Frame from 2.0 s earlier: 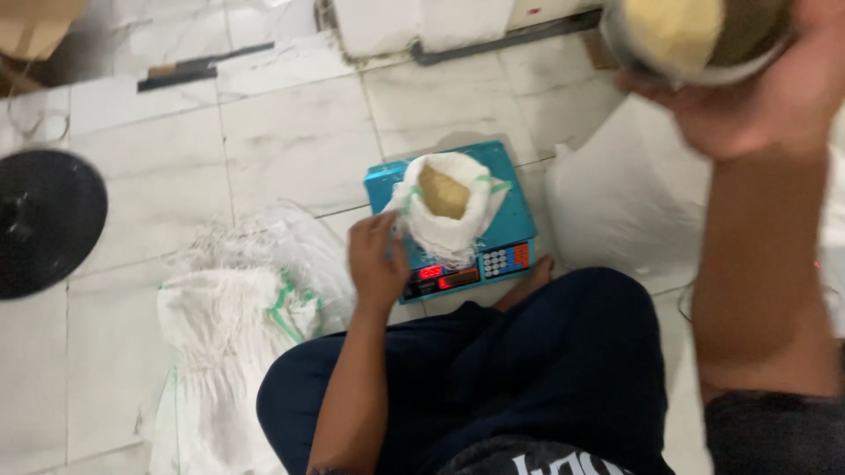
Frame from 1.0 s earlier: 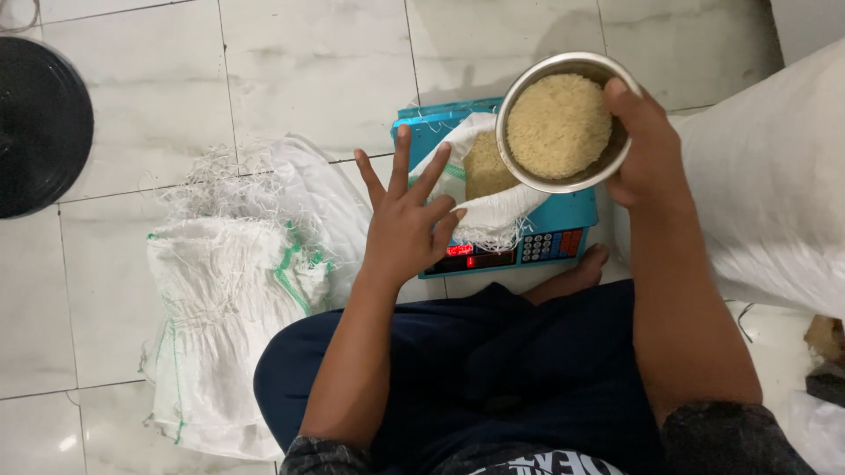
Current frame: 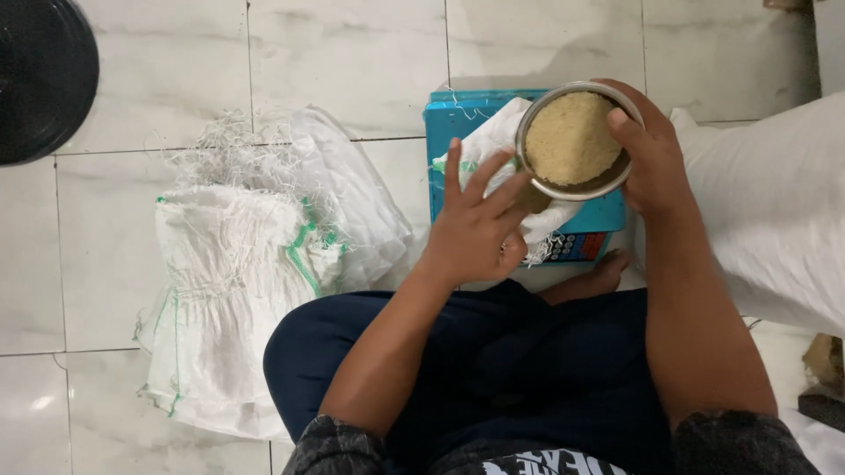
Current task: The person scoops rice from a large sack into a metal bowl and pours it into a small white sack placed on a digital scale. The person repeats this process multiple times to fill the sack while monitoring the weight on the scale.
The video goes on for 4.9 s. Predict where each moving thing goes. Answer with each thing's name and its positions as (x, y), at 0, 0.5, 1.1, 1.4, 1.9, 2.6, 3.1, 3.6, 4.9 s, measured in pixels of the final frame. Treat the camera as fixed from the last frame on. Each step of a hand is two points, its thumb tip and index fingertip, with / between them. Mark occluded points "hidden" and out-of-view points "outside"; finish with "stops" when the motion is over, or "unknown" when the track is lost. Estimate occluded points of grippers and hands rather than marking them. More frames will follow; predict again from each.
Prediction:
metal bowl: (580, 141) (579, 146) (563, 146) (571, 149) (585, 145) (594, 139) (596, 137) (594, 137) (600, 134)
left hand: (516, 228)/(521, 216) (534, 213)/(491, 209) (539, 226)/(526, 223) (517, 218)/(532, 222) (514, 208)/(525, 210) stops
right hand: (611, 113)/(591, 91) (604, 121)/(587, 97) (581, 131)/(577, 90) (587, 140)/(583, 93) (607, 139)/(599, 89) (614, 134)/(612, 81) (621, 132)/(619, 77) (617, 133)/(617, 78) (613, 130)/(622, 79)

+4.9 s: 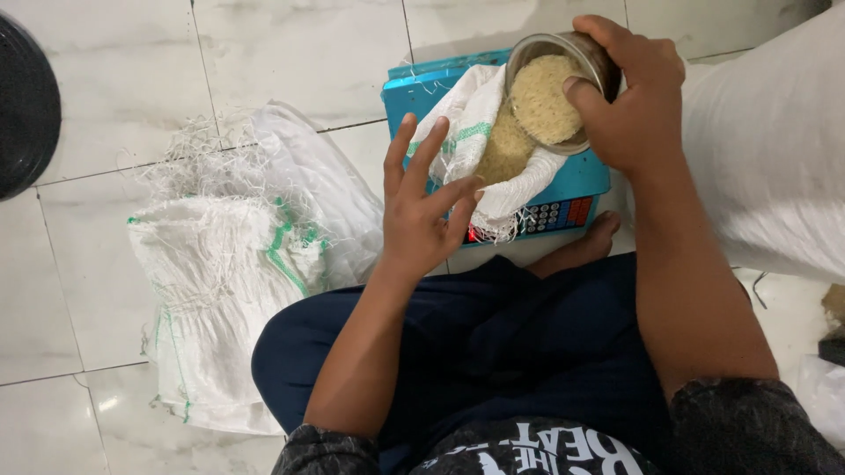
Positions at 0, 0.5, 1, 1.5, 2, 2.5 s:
metal bowl: (561, 92) (555, 94) (550, 96) (555, 80) (564, 61) (506, 104)
small white woven sack with rice: (494, 153) (494, 153) (494, 153) (494, 153) (494, 153) (484, 176)
left hand: (475, 184)/(483, 184) (474, 184)/(483, 184) (479, 185)/(485, 186) (479, 185)/(486, 184) (474, 166)/(454, 140) (457, 117)/(447, 105)
right hand: (574, 87)/(577, 27) (572, 94)/(574, 27) (568, 101)/(567, 32) (558, 109)/(561, 31) (563, 85)/outside (546, 100)/(541, 95)

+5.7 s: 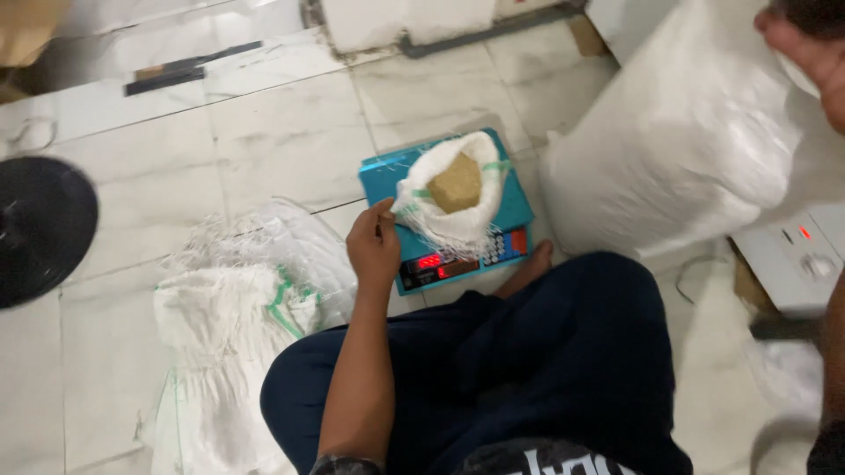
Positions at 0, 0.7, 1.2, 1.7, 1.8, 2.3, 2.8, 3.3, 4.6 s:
metal bowl: hidden (496, 153) (493, 120) (485, 138) stops
left hand: (382, 211)/(390, 197) (478, 227)/(453, 182) (426, 195)/(406, 199) (416, 211)/(412, 160) (427, 197)/(423, 159) (454, 189)/(457, 197) (448, 190)/(452, 199) (448, 192)/(454, 198) (409, 165)/(425, 167)

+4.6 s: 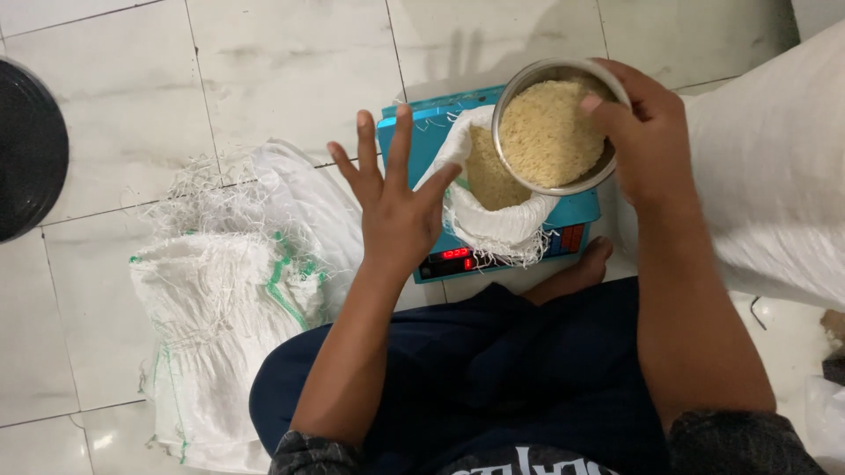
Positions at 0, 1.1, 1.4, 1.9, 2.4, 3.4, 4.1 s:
metal bowl: (561, 127) (557, 123) (571, 114) (537, 126) (550, 120) (556, 119) (536, 127)
left hand: (435, 163)/(459, 168) (439, 181)/(464, 174) (528, 224)/(506, 197) (526, 227)/(517, 227) (514, 231)/(515, 226) (438, 173)/(462, 185) (433, 179)/(458, 182)
right hand: (595, 107)/(581, 70) (586, 119)/(579, 67) (603, 108)/(589, 71) (564, 121)/(561, 66) (580, 122)/(584, 54) (584, 123)/(577, 59) (565, 133)/(569, 61)

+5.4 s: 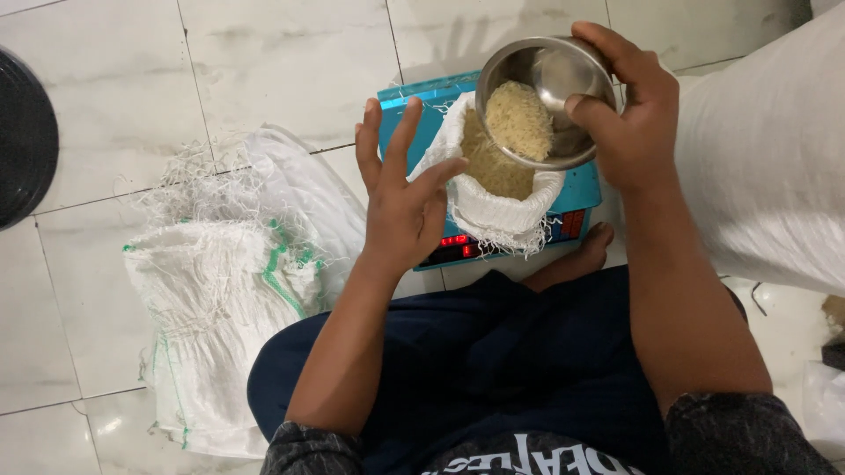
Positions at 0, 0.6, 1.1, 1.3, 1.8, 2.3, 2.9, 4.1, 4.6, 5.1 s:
metal bowl: (545, 103) (528, 106) (528, 95) (593, 70) (541, 125) (606, 65) outside outside outside (766, 19)
small white woven sack with rice: (495, 175) (495, 175) (495, 175) (495, 175) (499, 192) (491, 150) (501, 174) stops
left hand: (433, 176)/(467, 164) (437, 169)/(459, 170) (447, 179)/(455, 143) (441, 177)/(452, 137) (487, 146)/(470, 118) (426, 149)/(429, 86) (477, 280)/(472, 255) outside (633, 249)/(724, 210) (438, 214)/(439, 175)
right hand: (576, 111)/(582, 31) (541, 129)/(551, 52) (518, 119)/(546, 53) (623, 62)/(647, 5) (597, 90)/(559, 79) (628, 89)/(623, 57) outside outside outside outside

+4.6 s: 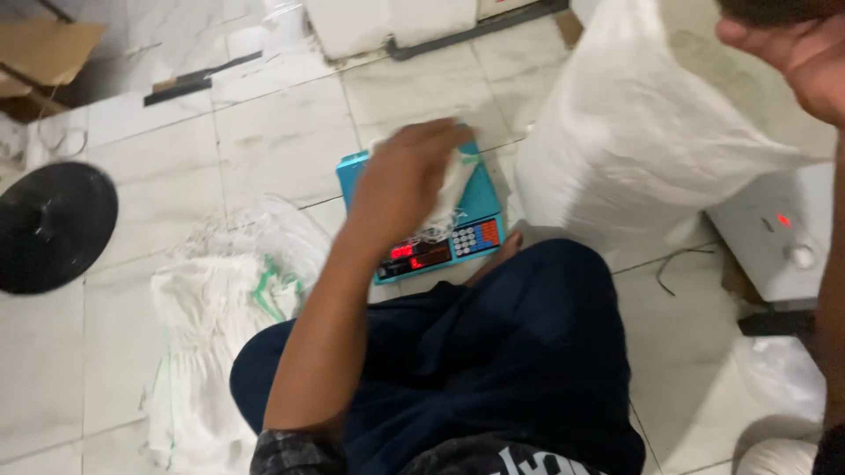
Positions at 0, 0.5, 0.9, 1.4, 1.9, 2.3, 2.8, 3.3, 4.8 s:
metal bowl: (776, 11) (489, 55) (435, 121) (425, 130) (428, 136) (430, 130) (423, 137) (417, 130) (429, 128)
left hand: (440, 161)/(473, 129) (362, 196)/(361, 173) (372, 179)/(381, 173) stops
right hand: outside (524, 13)/(501, 4) (450, 94)/(447, 88) (436, 111)/(432, 94) (441, 126)/(433, 95) (446, 124)/(436, 91) (434, 123)/(424, 101) (428, 120)/(422, 91) (445, 128)/(434, 87)

